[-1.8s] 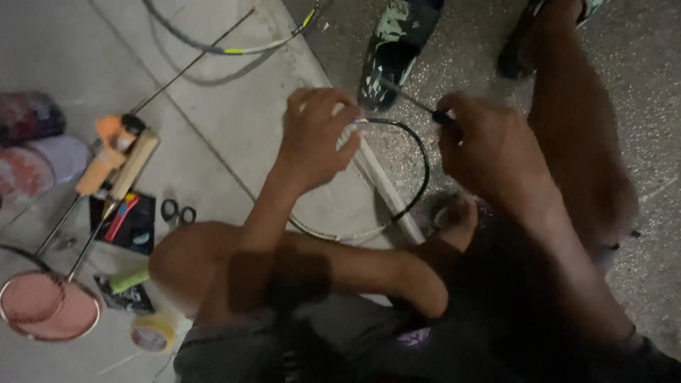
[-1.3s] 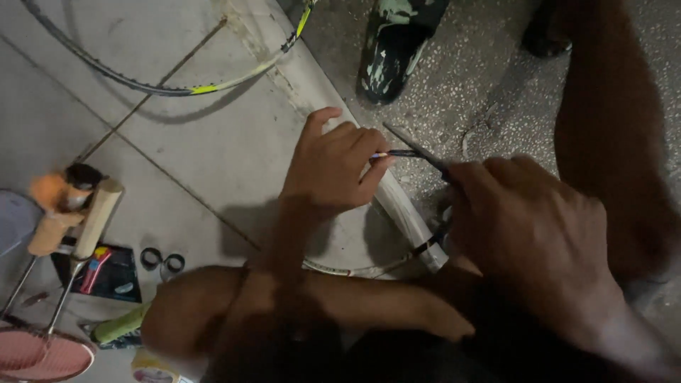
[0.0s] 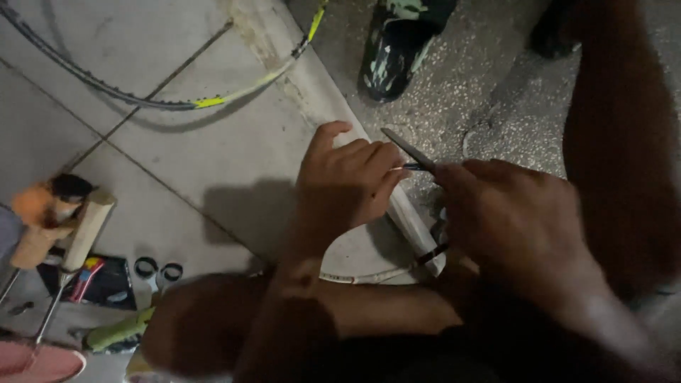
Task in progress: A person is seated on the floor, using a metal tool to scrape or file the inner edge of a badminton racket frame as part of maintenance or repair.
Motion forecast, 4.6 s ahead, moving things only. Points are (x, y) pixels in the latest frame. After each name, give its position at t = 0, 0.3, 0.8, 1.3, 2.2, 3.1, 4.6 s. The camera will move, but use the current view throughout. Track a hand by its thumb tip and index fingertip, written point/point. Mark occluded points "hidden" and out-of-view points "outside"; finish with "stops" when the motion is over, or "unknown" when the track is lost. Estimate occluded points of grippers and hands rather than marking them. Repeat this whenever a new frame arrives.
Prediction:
metal file with blue handle: (420, 159) (416, 164) (427, 165) (442, 171) (438, 166) (431, 164) (458, 178)
left hand: (405, 162)/(386, 166) (402, 166)/(387, 170) (408, 165)/(389, 167) (406, 166)/(392, 171) (407, 163)/(392, 173) (412, 169)/(407, 165) (408, 164)/(407, 168)
right hand: (464, 220)/(450, 182) (461, 211)/(444, 184) (454, 237)/(454, 183) (478, 211)/(469, 184) (475, 220)/(463, 186) (456, 229)/(456, 189) (487, 213)/(479, 197)

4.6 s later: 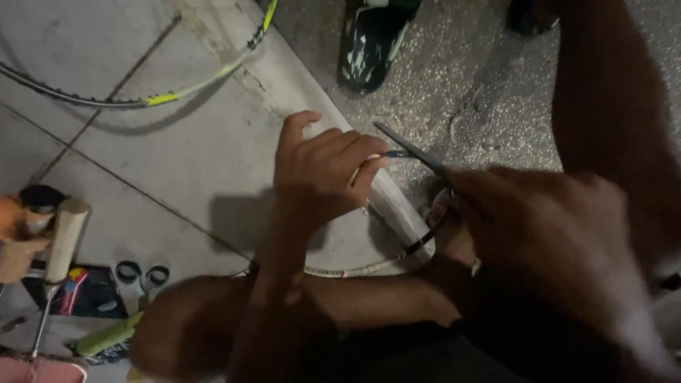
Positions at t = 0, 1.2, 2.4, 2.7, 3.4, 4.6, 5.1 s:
white and dark blue unstrung badminton racket: (349, 272) (341, 275) (342, 280) (345, 277) (350, 282) (322, 330) (336, 357)
metal file with blue handle: (428, 161) (403, 153) (425, 171) (428, 166) (408, 150) (531, 176) (680, 271)
left hand: (378, 151)/(376, 155) (383, 157)/(380, 152) (381, 155)/(380, 156) (388, 158)/(384, 155) (384, 157)/(381, 156) (273, 314)/(259, 295) (253, 350)/(239, 347)
right hand: (458, 193)/(450, 178) (440, 205)/(430, 175) (468, 218)/(453, 182) (462, 207)/(446, 167) (453, 188)/(444, 185) (474, 223)/(466, 239) (539, 322)/(552, 306)

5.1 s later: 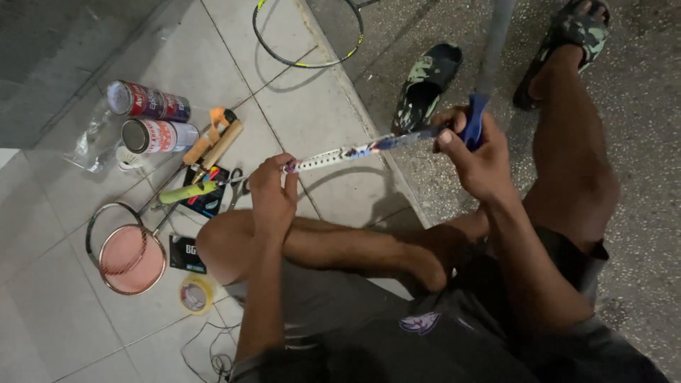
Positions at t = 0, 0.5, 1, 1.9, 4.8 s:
white and dark blue unstrung badminton racket: (335, 156) (385, 158) (656, 77) outside (674, 197)
metal file with blue handle: (486, 74) (535, 85) outside outside outside
left hand: (294, 165)/(289, 158) (372, 174)/(364, 160) outside outside outside/(630, 246)
right hand: (442, 131)/(454, 131) (479, 143)/(501, 138) outside outside outside

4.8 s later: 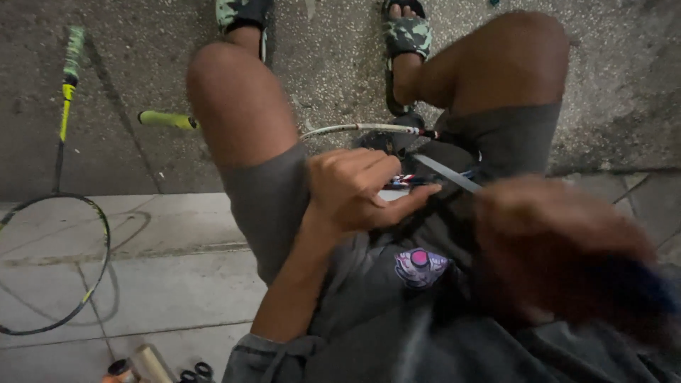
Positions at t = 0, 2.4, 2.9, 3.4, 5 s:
white and dark blue unstrung badminton racket: (356, 127) (360, 125) (360, 126) (357, 127) (440, 201)
metal file with blue handle: (468, 185) (469, 190) (504, 212) (499, 224) hidden
left hand: (435, 186)/(381, 188) (433, 185)/(372, 196) (433, 184)/(375, 195) (433, 188)/(376, 195) outside
right hand: (614, 302)/(509, 238) (595, 304)/(541, 264) (595, 340)/(591, 309) (529, 271)/(555, 283) unknown

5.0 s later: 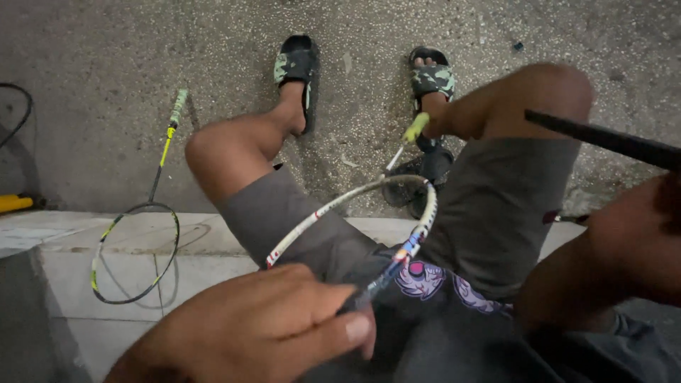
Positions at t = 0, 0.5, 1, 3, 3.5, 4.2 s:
white and dark blue unstrung badminton racket: (378, 183) (365, 183) (382, 158) (368, 148) (370, 150) (374, 148)
metal file with blue handle: hidden (562, 130) (489, 184) (401, 197) (388, 193) (393, 189)
left hand: (367, 324)/(362, 352) (338, 282)/(294, 287) (388, 208)/(357, 209) (399, 205)/(363, 212) (400, 207)/(364, 211) (400, 207)/(360, 214)

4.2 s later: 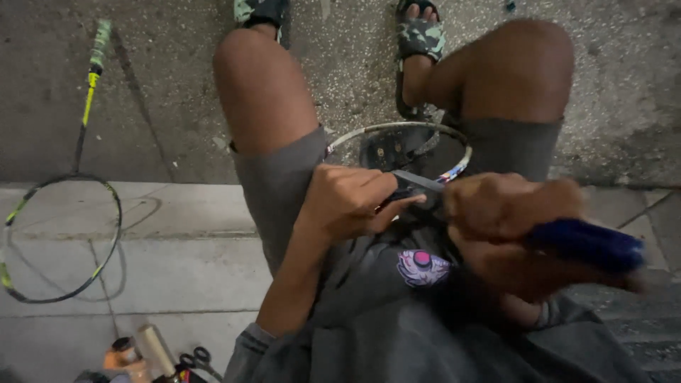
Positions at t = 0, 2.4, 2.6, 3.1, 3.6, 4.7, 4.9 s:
white and dark blue unstrung badminton racket: (392, 124) (392, 128) (390, 122) (374, 138) (253, 191) (400, 79) (404, 94)
metal file with blue handle: (438, 188) (440, 190) (470, 204) (559, 148) outside outside outside
left hand: (422, 199)/(371, 206) (422, 193)/(373, 198) (422, 194)/(371, 201) (386, 189)/(339, 196) (307, 275)/(240, 283) (361, 185)/(325, 142) (357, 191)/(333, 194)
right hand: (617, 295)/(529, 250) (562, 283)/(541, 238) (521, 267)/(540, 280) (648, 186)/(632, 179) (526, 81)/(548, 60) outside (493, 20)/(503, 7)

